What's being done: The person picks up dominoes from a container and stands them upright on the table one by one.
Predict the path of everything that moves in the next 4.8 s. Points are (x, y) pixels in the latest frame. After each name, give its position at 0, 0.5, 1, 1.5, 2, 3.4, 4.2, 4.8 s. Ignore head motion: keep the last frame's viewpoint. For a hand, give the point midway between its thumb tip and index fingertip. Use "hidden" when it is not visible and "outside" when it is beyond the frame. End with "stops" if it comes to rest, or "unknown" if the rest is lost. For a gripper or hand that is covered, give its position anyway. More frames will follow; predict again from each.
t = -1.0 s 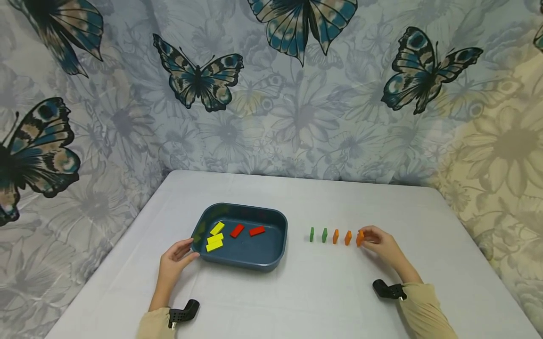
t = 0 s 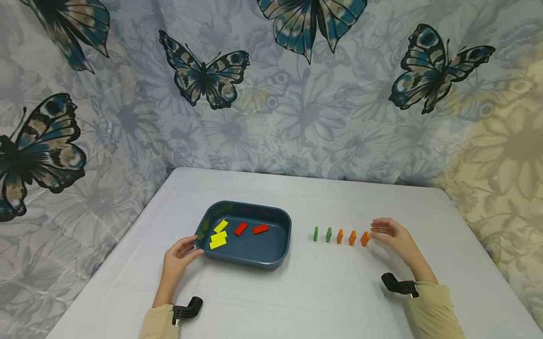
red domino: (260, 229) (260, 229) (260, 229) (260, 229) (261, 234) (294, 233) (314, 255) (318, 256)
right hand: (378, 228) (344, 215) (279, 216) (266, 228) (273, 241) (301, 233) (323, 257) (326, 259)

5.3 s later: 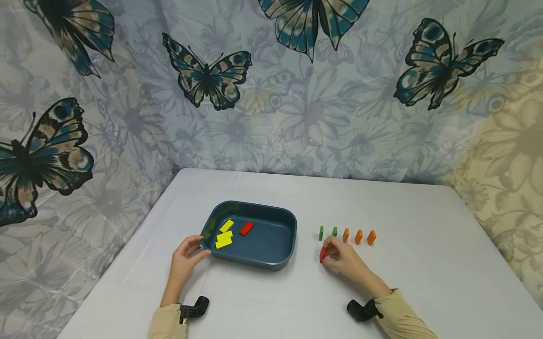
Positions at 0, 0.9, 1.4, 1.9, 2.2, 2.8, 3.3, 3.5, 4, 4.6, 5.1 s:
red domino: (322, 254) (321, 252) (309, 257) (311, 252) (319, 251) stops
right hand: (331, 256) (327, 254) (324, 253) (318, 257) (327, 254) (328, 254) (326, 254) (324, 248) (281, 229) (252, 225) (249, 224)

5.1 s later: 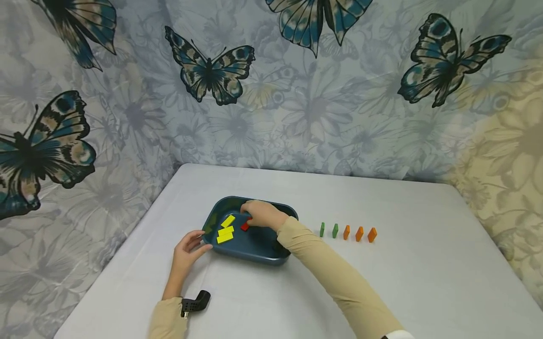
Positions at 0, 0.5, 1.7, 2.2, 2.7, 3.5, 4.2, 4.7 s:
red domino: (246, 225) (246, 227) (330, 235) (339, 253) stops
right hand: (250, 220) (249, 230) (336, 236) (348, 254) (347, 256) (348, 256) (346, 237) (321, 221)

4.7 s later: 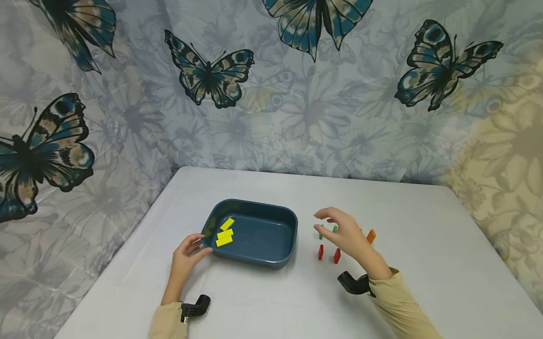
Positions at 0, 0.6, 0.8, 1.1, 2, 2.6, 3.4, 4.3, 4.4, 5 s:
yellow domino: (224, 241) (224, 241) (224, 241) (224, 243) (219, 244) (233, 238) (278, 233) (331, 235) (335, 235) (350, 243)
right hand: (321, 223) (249, 221) (234, 236) (234, 246) (227, 244) (238, 240) (282, 234) (338, 236) (342, 237) (359, 245)

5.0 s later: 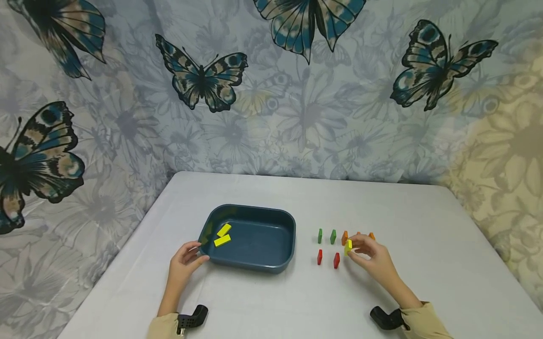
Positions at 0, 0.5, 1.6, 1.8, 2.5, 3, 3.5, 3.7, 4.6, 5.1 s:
yellow domino: (348, 247) (348, 259) stops
yellow domino: (222, 240) (222, 240) (222, 240) (222, 240) (222, 240) (220, 241) (225, 248) (232, 250) (259, 245) (296, 242)
right hand: (357, 249) (356, 261) (347, 247) (328, 238) (227, 230) (224, 244) (232, 251) (240, 249) (265, 248) (304, 244)

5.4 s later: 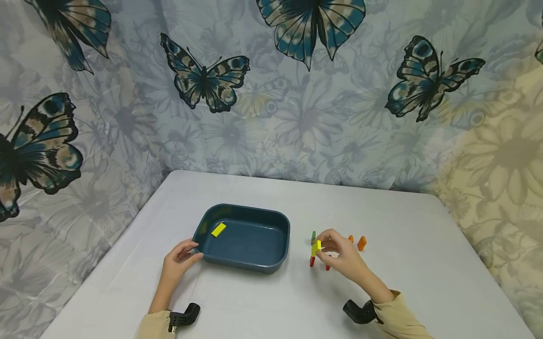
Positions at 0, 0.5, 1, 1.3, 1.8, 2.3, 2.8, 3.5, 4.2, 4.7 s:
yellow domino: (316, 248) (352, 245) (354, 259) stops
right hand: (324, 249) (361, 247) (363, 261) (363, 263) (363, 263) (361, 262) (366, 256) (288, 227) (231, 224) (222, 238)

